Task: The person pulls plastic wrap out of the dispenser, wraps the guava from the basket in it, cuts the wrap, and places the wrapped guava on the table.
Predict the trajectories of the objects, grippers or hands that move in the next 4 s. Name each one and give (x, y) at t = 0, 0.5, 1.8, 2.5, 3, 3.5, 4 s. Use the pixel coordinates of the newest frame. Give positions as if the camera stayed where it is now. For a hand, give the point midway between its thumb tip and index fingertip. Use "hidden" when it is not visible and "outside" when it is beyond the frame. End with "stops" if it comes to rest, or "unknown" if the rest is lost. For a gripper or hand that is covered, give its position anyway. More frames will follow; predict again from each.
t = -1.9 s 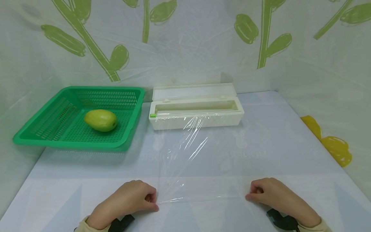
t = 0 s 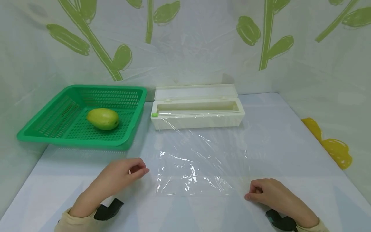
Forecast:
left hand: (145, 174) (128, 150) (100, 133) (99, 120) (104, 117) stops

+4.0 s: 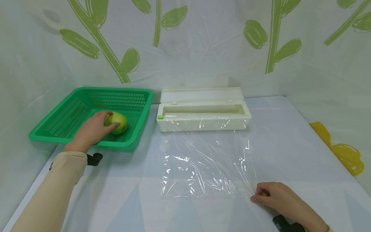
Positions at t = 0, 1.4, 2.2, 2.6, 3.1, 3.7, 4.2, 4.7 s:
yellow-green guava: (115, 122) (116, 127) (117, 129) (118, 129) (119, 129) (120, 130) stops

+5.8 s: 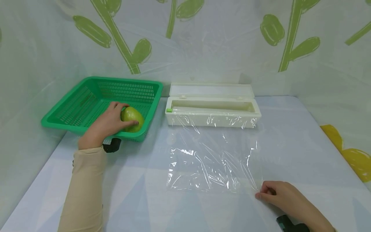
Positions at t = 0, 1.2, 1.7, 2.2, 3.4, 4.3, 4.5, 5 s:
yellow-green guava: (131, 119) (131, 120) (131, 119) (128, 114) (134, 101) (149, 101) (154, 103) (170, 112)
left hand: (130, 114) (135, 119) (131, 114) (128, 107) (130, 93) (144, 94) (150, 96) (167, 105)

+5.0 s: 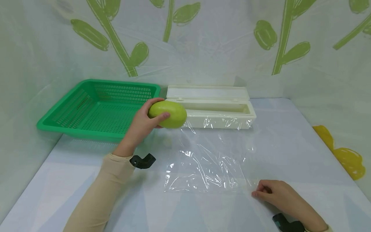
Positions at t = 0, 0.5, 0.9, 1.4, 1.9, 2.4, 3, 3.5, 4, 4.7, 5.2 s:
yellow-green guava: (168, 114) (182, 120) (193, 123) (206, 132) (214, 142) stops
left hand: (165, 106) (179, 113) (189, 117) (203, 126) (213, 137) (217, 142) stops

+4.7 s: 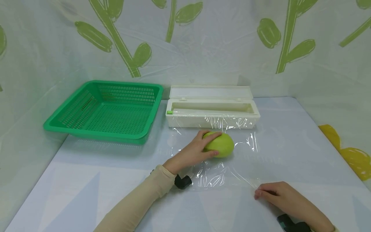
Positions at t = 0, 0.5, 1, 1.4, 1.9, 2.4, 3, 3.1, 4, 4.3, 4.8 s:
clear plastic wrap sheet: (215, 159) (214, 159) (212, 159) (210, 155) (209, 150) (210, 148) stops
left hand: (220, 143) (218, 143) (219, 144) (219, 144) (219, 143) (218, 143) (218, 143) (217, 142) (214, 140) (214, 139) (212, 142)
right hand: (257, 197) (253, 192) (248, 183) (234, 166) (228, 147) (223, 141) (218, 141) (218, 140) (212, 138) (214, 137) (224, 132)

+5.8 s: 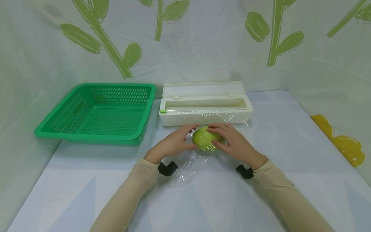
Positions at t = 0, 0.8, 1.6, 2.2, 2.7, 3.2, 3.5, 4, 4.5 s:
clear plastic wrap sheet: (201, 143) (200, 143) (199, 143) (199, 141) (199, 140) (203, 136) (205, 133) (206, 131) (207, 130)
left hand: (198, 136) (184, 153) (169, 189) (173, 180) (175, 170) (187, 148) (192, 134) (193, 117) (195, 113)

